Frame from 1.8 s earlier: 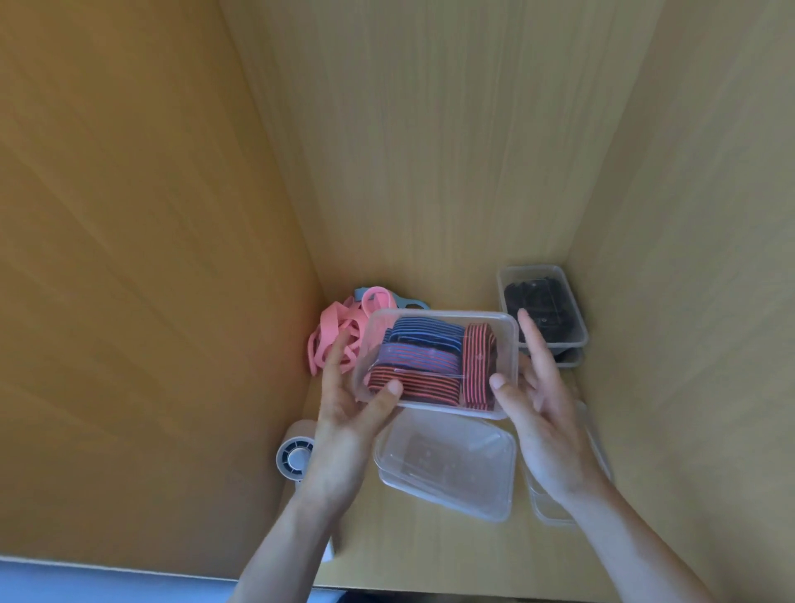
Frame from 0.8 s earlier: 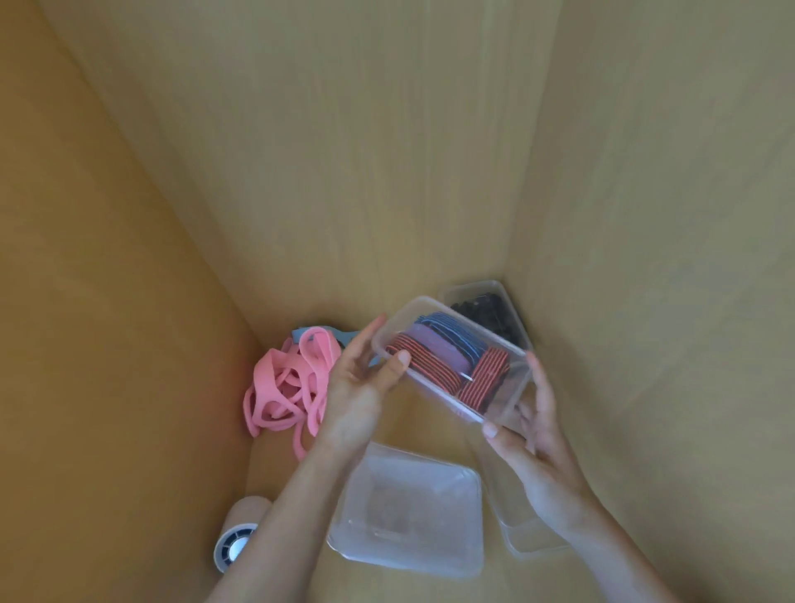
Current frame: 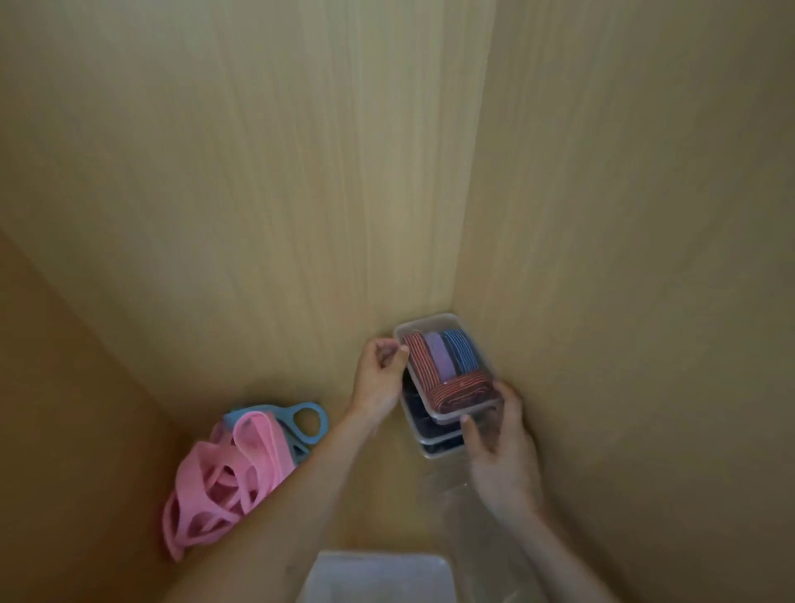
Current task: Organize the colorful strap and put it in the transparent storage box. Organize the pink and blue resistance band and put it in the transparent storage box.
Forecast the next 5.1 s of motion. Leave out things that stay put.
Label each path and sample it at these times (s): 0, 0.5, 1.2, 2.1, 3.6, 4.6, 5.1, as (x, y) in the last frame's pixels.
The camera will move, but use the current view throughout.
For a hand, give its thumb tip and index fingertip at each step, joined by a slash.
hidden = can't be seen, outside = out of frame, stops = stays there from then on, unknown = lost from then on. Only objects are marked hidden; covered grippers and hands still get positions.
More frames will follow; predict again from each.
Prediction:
clear box of striped straps: (446, 367) (431, 383) stops
clear plastic storage box: (379, 581) (379, 581) (379, 581) outside outside outside outside
pink resistance band: hidden hidden hidden hidden hidden (225, 484) (250, 411)
left hand: (403, 348)/(402, 348) (402, 368)/(416, 363) (359, 404)/(357, 390) (291, 597)/(303, 568) (277, 538)/(257, 519) (201, 482)/(223, 479) (208, 397)/(252, 404)
right hand: (463, 421)/(492, 381) (480, 460)/(509, 385) (476, 535)/(470, 493) (383, 593)/(378, 538) (401, 567)/(386, 548) (364, 531)/(344, 522) (269, 402)/(246, 397)

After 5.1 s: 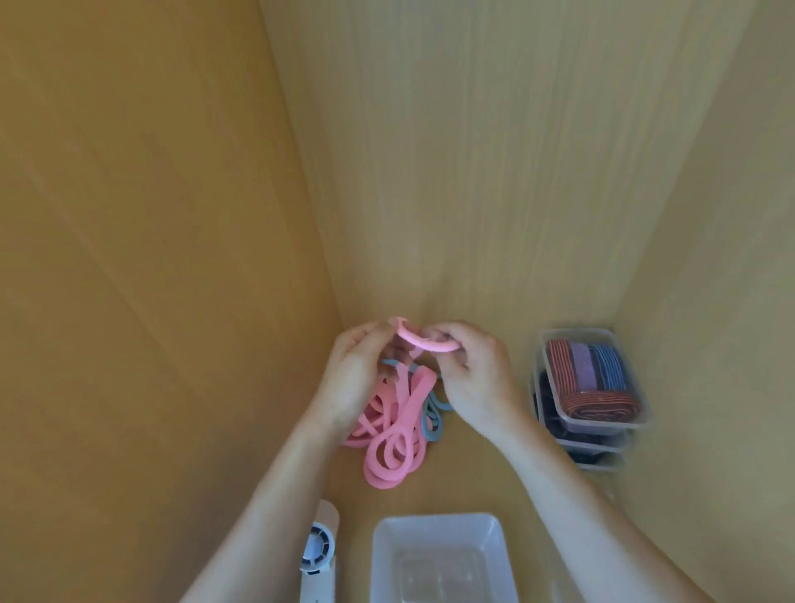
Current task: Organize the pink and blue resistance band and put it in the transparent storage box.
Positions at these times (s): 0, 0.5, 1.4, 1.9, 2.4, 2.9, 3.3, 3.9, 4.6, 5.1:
pink resistance band: (417, 346) (414, 368) (446, 340) (482, 368) (444, 331) (440, 330) (456, 343) (448, 345) (457, 356) (466, 336)
pink resistance band: hidden (358, 405) (409, 374) (424, 326) (467, 349) (457, 349) (445, 337) (463, 351) (471, 349) (477, 336)
pink resistance band: hidden hidden hidden hidden hidden hidden hidden (399, 412) (378, 343) (446, 302)
left hand: (393, 323)/(421, 339) (383, 456)/(371, 424) (383, 330)/(387, 326) (407, 231)/(418, 236) (440, 207)/(446, 221) (448, 197)/(467, 222) (396, 316)/(423, 297) (396, 446)/(403, 425) (372, 249)/(381, 261) (420, 190)/(443, 184)
right hand: (432, 344)/(416, 334) (444, 311)/(429, 321) (460, 263)/(449, 279) (462, 222)/(451, 265) (456, 237)/(463, 270) (459, 234)/(454, 244) (462, 230)/(462, 241) (451, 244)/(447, 248) (447, 259)/(449, 260) (479, 214)/(476, 219)

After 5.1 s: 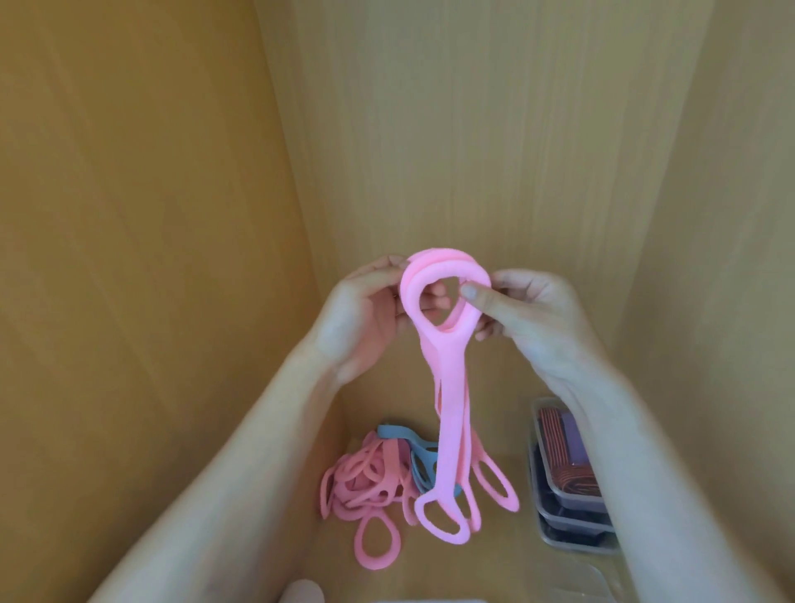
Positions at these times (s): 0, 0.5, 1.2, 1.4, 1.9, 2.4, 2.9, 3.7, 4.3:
pink resistance band: (452, 398) (463, 396) (458, 399) (459, 396) (481, 382) (451, 384) (452, 388) (469, 415) (460, 415)
pink resistance band: (462, 398) (469, 391) (461, 393) (461, 391) (485, 378) (456, 385) (454, 392) (474, 416) (465, 413)
pink resistance band: (434, 367) (433, 371) (441, 386) (450, 391) (476, 379) (458, 387) (455, 396) (477, 419) (469, 414)
left hand: (409, 270)/(428, 264) (433, 253)/(447, 257) (425, 253)/(447, 254) (409, 270)/(444, 286) (492, 432)/(508, 426) (439, 417)/(444, 409) (448, 397)/(440, 339) (463, 357)/(468, 336) (434, 338)/(435, 324)
right hand: (459, 290)/(456, 295) (467, 282)/(477, 286) (461, 289)/(466, 282) (462, 284)/(465, 282) (489, 263)/(491, 261) (524, 288)/(526, 297) (512, 403)/(513, 387) (487, 423)/(463, 411) (462, 464)/(462, 441)

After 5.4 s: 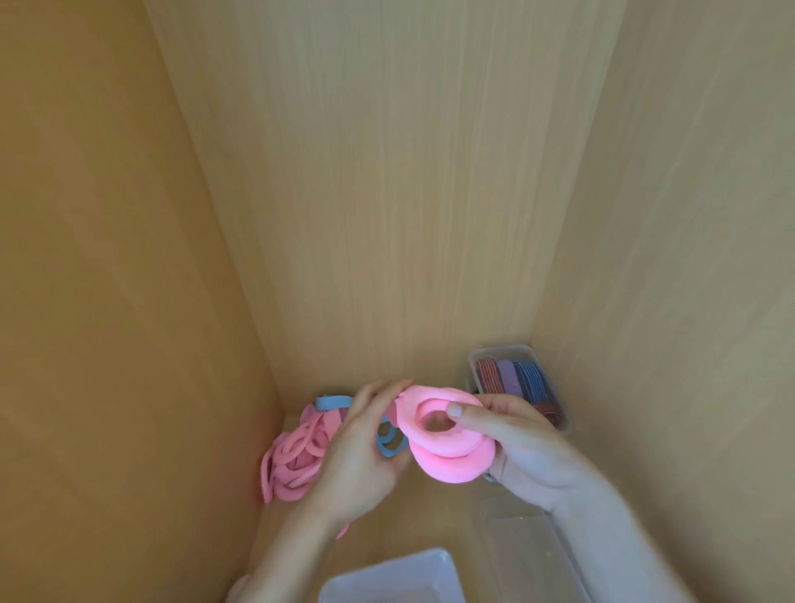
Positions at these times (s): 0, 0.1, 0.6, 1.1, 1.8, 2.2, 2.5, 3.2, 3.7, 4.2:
pink resistance band: (443, 431) (439, 435) (422, 435) (415, 435) (416, 425) (421, 421) (419, 378) (419, 369) (424, 390) (408, 406)
pink resistance band: (443, 434) (439, 438) (422, 435) (415, 435) (416, 425) (421, 421) (419, 378) (419, 369) (424, 390) (408, 406)
pink resistance band: (443, 434) (439, 438) (422, 435) (415, 435) (416, 425) (421, 421) (419, 378) (419, 369) (424, 390) (408, 406)
left hand: (416, 443)/(415, 384) (398, 432)/(412, 387) (390, 415)/(395, 394) (370, 401)/(384, 367) (370, 397)/(387, 358) (373, 395)/(385, 374) (398, 391)/(406, 379) (414, 409)/(425, 390) (396, 396)/(416, 386) (382, 394)/(380, 387)
right hand: (448, 415)/(429, 417) (445, 418)/(423, 414) (426, 437)/(423, 419) (423, 458)/(415, 430) (438, 439)/(419, 419) (441, 414)/(421, 407) (456, 348)/(430, 353) (441, 330)/(417, 333) (430, 372)/(406, 371) (421, 414)/(425, 383)

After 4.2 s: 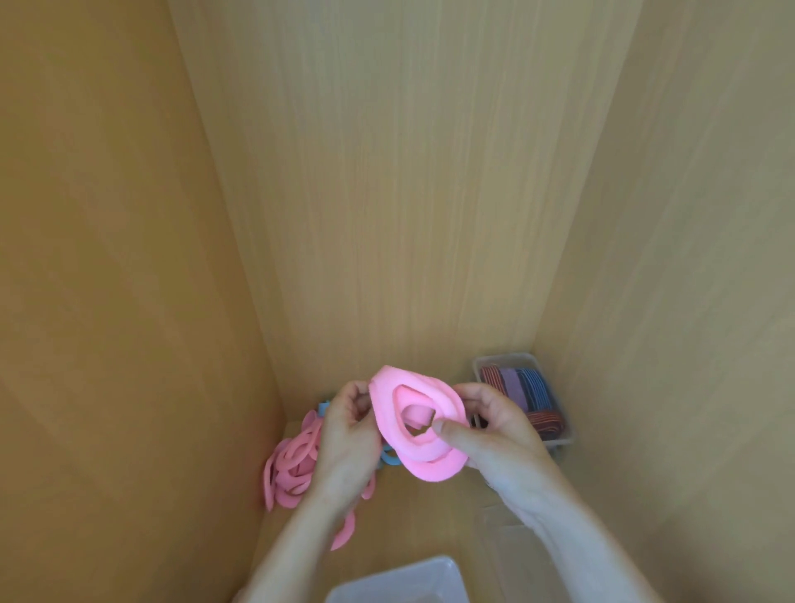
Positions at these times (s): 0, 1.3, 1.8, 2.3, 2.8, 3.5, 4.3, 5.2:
pink resistance band: (419, 420) (421, 462) (436, 523) (412, 572) (394, 588) outside outside outside
pink resistance band: (419, 420) (421, 462) (436, 523) (412, 572) (394, 588) outside outside outside
pink resistance band: (419, 420) (421, 462) (436, 523) (412, 572) (394, 588) outside outside outside
left hand: (391, 407)/(389, 400) (411, 466)/(418, 445) (398, 513)/(421, 495) (395, 559)/(388, 523) (373, 545)/(400, 548) (372, 593)/(391, 581) outside outside/(392, 597)
right hand: (433, 429)/(437, 397) (430, 472)/(443, 432) (445, 533)/(458, 487) (420, 589)/(424, 532) outside/(407, 545) outside/(405, 597) outside outside

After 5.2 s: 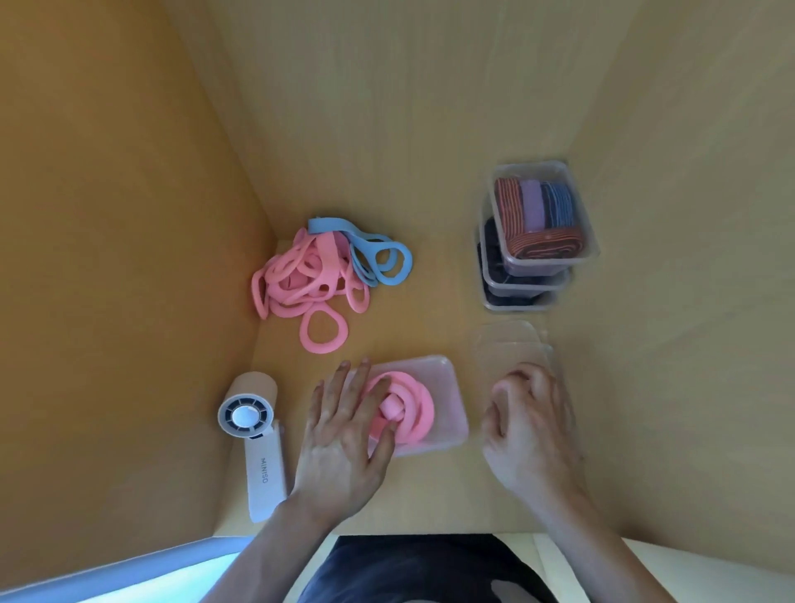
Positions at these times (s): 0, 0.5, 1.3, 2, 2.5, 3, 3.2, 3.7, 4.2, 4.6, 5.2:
clear plastic lid: (528, 392) (537, 392) (434, 364) (418, 360) (406, 394) (398, 399) (398, 400) (401, 399) (404, 398) (407, 397) (413, 394)
left hand: (385, 422)/(384, 382) (396, 415)/(398, 378) (382, 358)/(396, 330) (372, 362)/(347, 337) (367, 372)/(354, 349) (355, 382)/(348, 360) (357, 382)/(360, 356) (366, 385)/(372, 355) (378, 391)/(368, 355) (399, 400)/(385, 344) (421, 417)/(388, 360)
right hand: (494, 416)/(497, 405) (487, 440)/(497, 437) (492, 403)/(496, 411) (476, 339)/(475, 336) (460, 361)/(456, 348) (450, 362)/(447, 349) (453, 362)/(444, 346) (460, 366)/(433, 345) (456, 364)/(429, 349) (456, 365)/(432, 342) (452, 357)/(434, 350)

